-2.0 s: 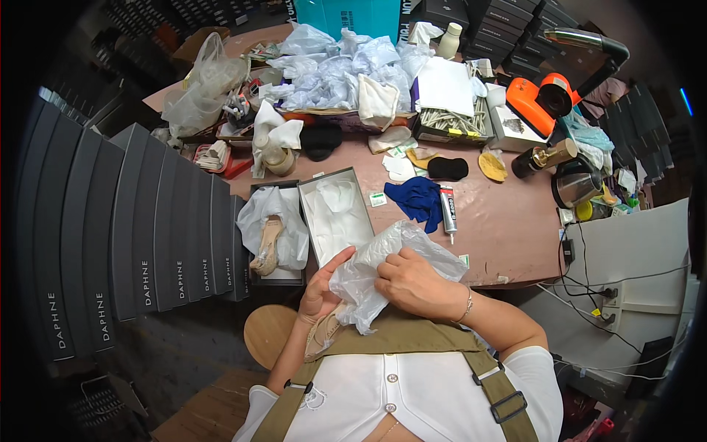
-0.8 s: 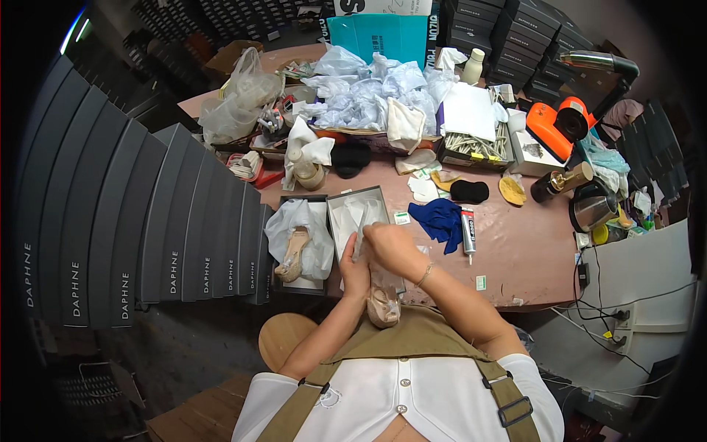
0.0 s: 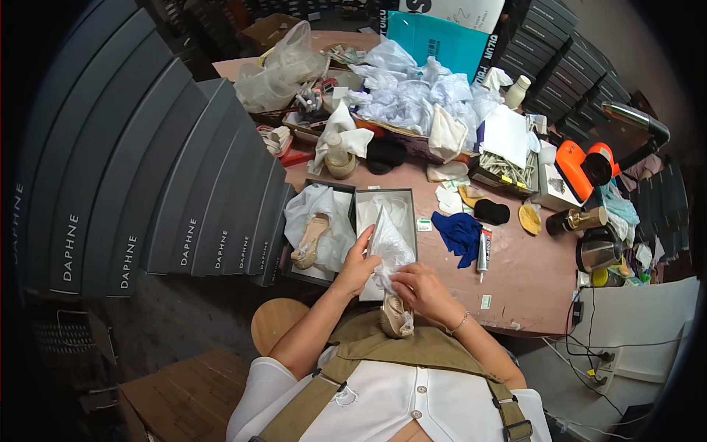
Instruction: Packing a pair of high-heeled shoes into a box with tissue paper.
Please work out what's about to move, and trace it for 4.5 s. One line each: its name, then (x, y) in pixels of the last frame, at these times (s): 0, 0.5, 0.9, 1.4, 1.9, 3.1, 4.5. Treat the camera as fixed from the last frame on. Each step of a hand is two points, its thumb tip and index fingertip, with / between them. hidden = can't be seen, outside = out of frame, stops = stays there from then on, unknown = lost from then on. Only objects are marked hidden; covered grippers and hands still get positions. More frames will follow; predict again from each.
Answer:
beige high-heeled shoe: (393, 294) (384, 294) (393, 291) (451, 257) (438, 266) (473, 270) hidden
beige high-heeled shoe: (312, 234) (312, 234) (312, 234) (312, 234) (312, 234) (312, 234) (342, 231)
thin white tissue paper: (388, 245) (370, 240) (372, 242) (447, 220) (435, 240) hidden hidden
white fabric shoe bag: (382, 214) (382, 214) (382, 214) (394, 244) (390, 247) (473, 232) (496, 269)
left hand: (380, 258)/(375, 227) (373, 262)/(360, 234) (376, 257)/(365, 232) (382, 210)/(364, 186) (372, 206)/(371, 202) (463, 290)/(481, 281) (322, 255)/(315, 238)
right hand: (396, 287)/(395, 278) (383, 253)/(384, 227) (391, 262)/(388, 235) (455, 310)/(454, 286) (430, 312)/(436, 288) (495, 287)/(473, 268) (350, 279)/(352, 252)

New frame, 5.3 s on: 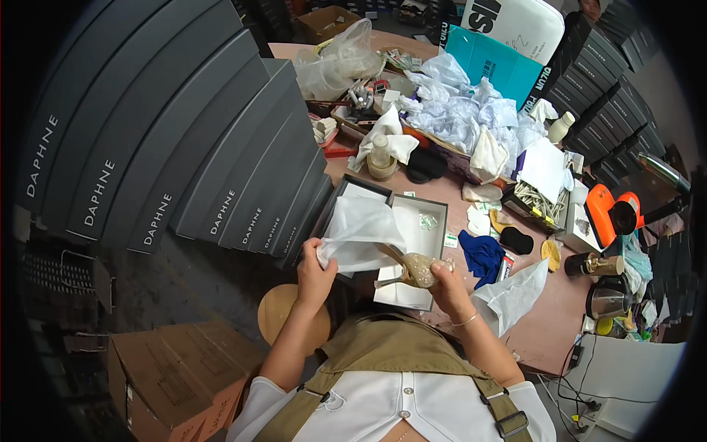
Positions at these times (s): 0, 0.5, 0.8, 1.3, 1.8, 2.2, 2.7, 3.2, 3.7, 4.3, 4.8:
beige high-heeled shoe: (394, 255) (426, 264) (460, 248) (464, 256) hidden hidden hidden hidden hidden hidden hidden
white fabric shoe bag: (358, 234) (395, 228) (455, 237) (461, 259) (452, 234) (456, 310) (431, 255) (398, 248) (399, 258) stops
small green-and-white packet: (451, 240) (451, 240) (451, 240) (451, 240) (451, 240) (451, 240) (451, 240) (451, 240) (452, 240) (440, 228) (428, 242)
left hand: (333, 259)/(324, 243) (398, 257)/(408, 237) (447, 297)/(475, 280) (429, 329)/(445, 287) (424, 280)/(417, 239) (408, 303)/(430, 276) (392, 184)/(390, 174) (398, 273)/(402, 273) (403, 275)/(404, 267) (405, 274)/(404, 266) (409, 282)/(405, 277)
right hand: (435, 264)/(417, 258) (481, 275)/(453, 265) (472, 276)/(466, 257) (433, 269)/(434, 253) (465, 284)/(472, 258) (462, 327)/(453, 312) (432, 283)/(428, 271) (399, 289)/(415, 269) (449, 243)/(455, 232) (427, 232)/(434, 225) (524, 308)/(524, 298)

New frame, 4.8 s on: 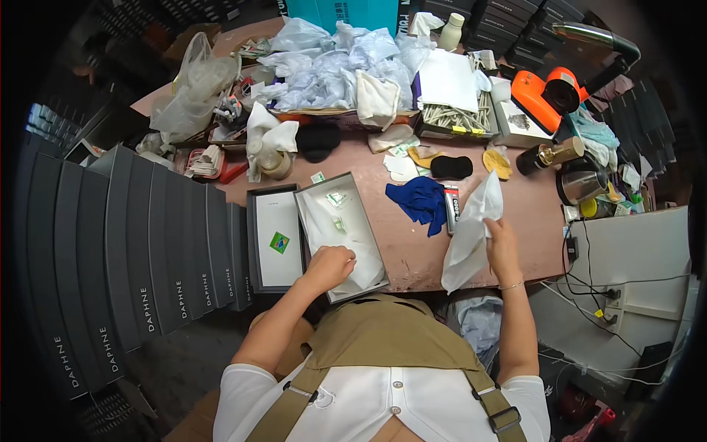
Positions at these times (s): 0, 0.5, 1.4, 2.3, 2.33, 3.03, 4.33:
white fabric shoe bag: (473, 232) (406, 231) (327, 223) (327, 231) stops
left hand: (354, 265)/(349, 262) (407, 256)/(409, 230) (338, 232)/(337, 235) (357, 270)/(353, 263) (356, 270)/(353, 263) (352, 266)/(351, 266) (308, 251)/(309, 242)
right hand: (488, 233)/(482, 223) (412, 341)/(382, 334) (351, 244)/(354, 222) (218, 163)/(214, 160) (211, 162)/(208, 159) (201, 163)/(203, 161) (327, 267)/(319, 251)

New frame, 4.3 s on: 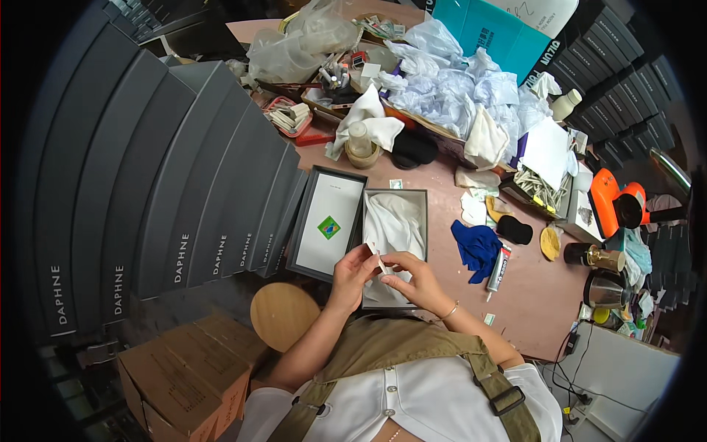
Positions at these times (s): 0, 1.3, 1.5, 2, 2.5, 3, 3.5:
gray shoebox base: (394, 246) (394, 246) (394, 246) (394, 246) (396, 247) (435, 270) (545, 331)
gray DAPHNE shoebox lid: (327, 224) (327, 224) (332, 229) (328, 235) (396, 244) (439, 272) (554, 337)
small white label card: (381, 265) (292, 116) (278, 119) hidden hidden hidden hidden
left hand: (372, 256)/(374, 246) (357, 255)/(354, 246) (351, 264)/(345, 255) (329, 282)/(327, 272) (370, 275)/(357, 258) (409, 313)/(410, 290) (416, 340)/(415, 325)
right hand: (384, 279)/(382, 261) (296, 128)/(305, 119) (330, 147)/(332, 134) (409, 280)/(415, 241) (417, 257)/(420, 253) (457, 311)/(469, 285) (515, 289)/(531, 277)

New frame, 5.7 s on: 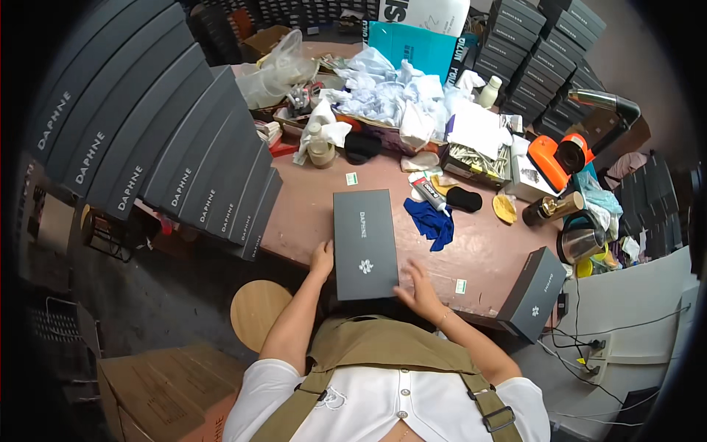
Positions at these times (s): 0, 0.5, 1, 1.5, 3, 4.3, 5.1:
gray shoebox base: (366, 248) (373, 232) stops
gray DAPHNE shoebox lid: (365, 243) (360, 227) (293, 213) stops
beige high-heeled shoe: hidden hidden hidden hidden (373, 216) (362, 271) (427, 328)
white fabric shoe bag: hidden hidden (391, 263) (395, 263) (353, 257) (299, 206) (299, 206)
thin white tissue paper: hidden hidden hidden hidden hidden (382, 238) (470, 356)
left hand: (331, 239)/(328, 241) (306, 233)/(308, 227) (371, 275)/(382, 264) (364, 281)/(368, 272) (328, 284)/(340, 246) (361, 241)/(384, 266) (432, 304)/(434, 332)
right hand: (397, 288)/(403, 274) (367, 251)/(369, 255) (394, 232)/(398, 229) (402, 230)/(403, 238) (375, 221)/(370, 188) (429, 230)/(433, 206) (475, 361)/(486, 357)

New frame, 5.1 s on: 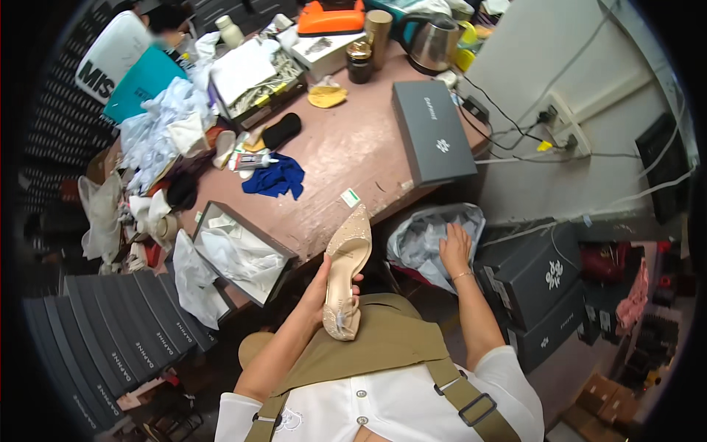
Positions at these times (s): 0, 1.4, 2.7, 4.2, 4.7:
beige high-heeled shoe: (345, 271) (202, 323) (146, 282) stops
beige high-heeled shoe: hidden hidden hidden (177, 237) (204, 255)
white fabric shoe bag: (240, 253) (240, 253) (236, 246) (184, 271) (204, 288)
left hand: (322, 252)/(356, 267) (208, 327)/(232, 315) (244, 284)/(227, 271) (162, 307)/(166, 278) (172, 306)/(173, 279)
right hand: (443, 237)/(448, 225) (201, 282)/(194, 268) (242, 262)/(250, 260) (201, 265)/(205, 265) (217, 235)/(215, 223)

